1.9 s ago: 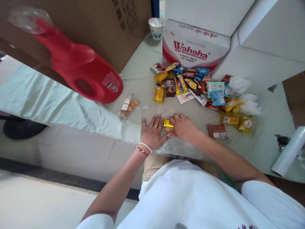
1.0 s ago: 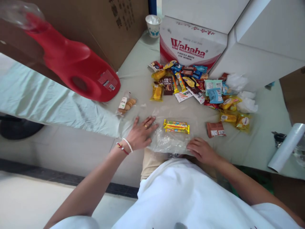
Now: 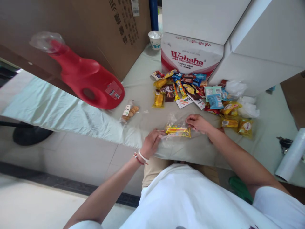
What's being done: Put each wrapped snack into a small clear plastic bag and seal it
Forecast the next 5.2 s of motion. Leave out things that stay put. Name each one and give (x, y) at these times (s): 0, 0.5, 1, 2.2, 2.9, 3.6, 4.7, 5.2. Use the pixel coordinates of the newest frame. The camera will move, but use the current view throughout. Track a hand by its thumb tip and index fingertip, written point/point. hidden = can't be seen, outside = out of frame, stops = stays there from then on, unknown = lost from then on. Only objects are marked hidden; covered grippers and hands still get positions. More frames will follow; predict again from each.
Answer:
yellow wrapped snack bars: (178, 132) (178, 132) (178, 132) (168, 129) (178, 128) (171, 127) (282, 112) hidden
clear plastic sheet: (176, 130) (176, 126) (172, 125) (163, 129) (182, 128) (171, 127) (282, 110) hidden
left hand: (160, 136)/(165, 137) (157, 126)/(155, 130) (156, 124)/(153, 121) (152, 127)/(153, 127) (176, 134)/(178, 128) (167, 126)/(163, 121) (165, 142)/(167, 137) unknown
right hand: (183, 120)/(187, 123) (186, 118)/(180, 111) (163, 113)/(168, 117) (171, 131)/(164, 131) (191, 127)/(193, 125) (176, 124)/(175, 125) (291, 104)/(290, 105) unknown

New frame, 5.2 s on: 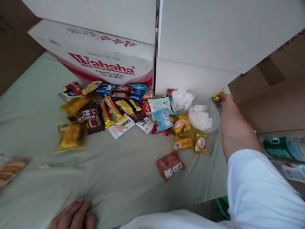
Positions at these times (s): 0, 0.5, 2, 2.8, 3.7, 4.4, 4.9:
clear plastic sheet: hidden hidden outside (91, 218) (98, 203) (106, 205) (120, 202)

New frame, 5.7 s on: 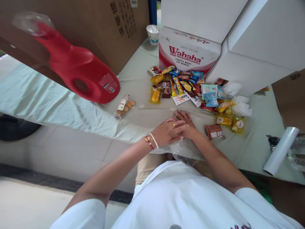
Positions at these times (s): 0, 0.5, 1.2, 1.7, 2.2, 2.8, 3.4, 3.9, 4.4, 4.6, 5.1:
clear plastic sheet: (182, 143) (182, 139) (179, 133) (177, 134) (172, 136) (170, 138) (173, 136) (173, 126) (173, 124) (168, 124) (183, 129)
white snack packets: (181, 99) (181, 99) (185, 99) (180, 98) (171, 123) (172, 128) (172, 127) (172, 127) (172, 127) (165, 125) (178, 128)
left hand: (178, 134)/(184, 125) (166, 127)/(156, 131) (160, 128)/(165, 120) (159, 122)/(161, 116) (156, 122)/(157, 115) (149, 128)/(154, 126) (152, 139)/(158, 132) (155, 121)/(151, 120) (160, 116)/(157, 113) (157, 117)/(157, 117) (171, 126)/(174, 127)
right hand: (175, 130)/(172, 118) (173, 133)/(171, 118) (191, 105)/(194, 100) (183, 103)/(181, 95) (175, 130)/(177, 123) (178, 149)/(173, 137) (193, 132)/(194, 134) (186, 119)/(185, 113) (165, 109)/(165, 111) (164, 123)/(163, 124) (170, 136)/(168, 136)

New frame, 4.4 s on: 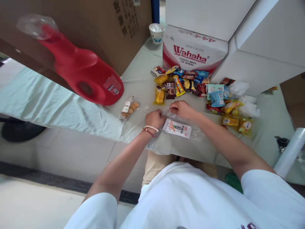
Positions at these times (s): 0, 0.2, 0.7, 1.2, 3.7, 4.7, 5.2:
clear plastic sheet: (179, 125) (173, 125) (189, 131) (185, 132) hidden hidden hidden
white snack packets: (177, 128) (170, 127) (184, 130) (181, 130) hidden hidden (274, 90)
crumpled whitish plastic wad: (239, 88) (239, 88) (239, 88) (239, 88) (239, 88) (200, 120) (174, 126)
clear plastic sheet: hidden hidden hidden hidden hidden (242, 93) (230, 96)
left hand: (165, 117)/(162, 114) (161, 118)/(161, 118) (177, 128)/(179, 128) (178, 136)/(182, 127) (162, 138)/(162, 133) (185, 134)/(182, 128) (174, 127)/(174, 126)
right hand: (170, 110)/(170, 112) (169, 124)/(168, 125) (176, 138)/(174, 137) (197, 131)/(196, 131) unknown

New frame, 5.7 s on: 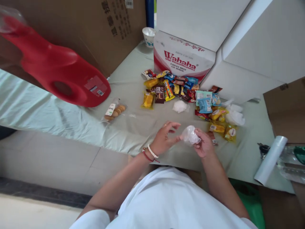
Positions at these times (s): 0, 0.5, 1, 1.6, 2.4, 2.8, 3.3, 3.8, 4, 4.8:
clear plastic sheet: (196, 122) (177, 139) (173, 142) (167, 139) (169, 145) (174, 147) (178, 145) (184, 145) (181, 141) (174, 140)
left hand: (184, 136)/(181, 126) (178, 140)/(177, 143) (165, 137)/(162, 141) (170, 143)/(166, 141) (169, 144)/(167, 148) (158, 142)/(156, 143) (169, 141)/(165, 145) (179, 148)/(174, 145) (185, 157)/(180, 149) (155, 137)/(153, 138)

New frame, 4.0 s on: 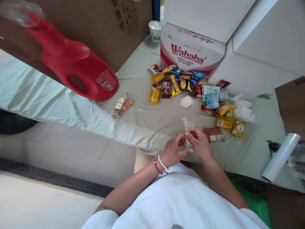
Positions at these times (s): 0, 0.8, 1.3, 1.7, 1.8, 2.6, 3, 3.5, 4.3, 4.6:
clear plastic sheet: (188, 134) (181, 133) (170, 140) (170, 141) (171, 142) (168, 141) (170, 138) (174, 140) (168, 131) (167, 137)
left hand: (192, 150)/(187, 142) (163, 129)/(160, 131) (161, 136)/(160, 133) (164, 133)/(165, 133) (163, 133)/(165, 134) (165, 132)/(163, 137) (163, 131)/(163, 134) (169, 133)/(169, 135) (142, 127)/(140, 129) (147, 136)/(146, 132)
right hand: (186, 132)/(188, 134) (207, 132)/(206, 130) (177, 129)/(173, 130) (177, 133)/(175, 129) (176, 135)/(174, 130) (170, 134)/(166, 135) (174, 133)/(173, 136) (173, 131)/(174, 136) (194, 139)/(195, 141) (183, 135)/(183, 129)

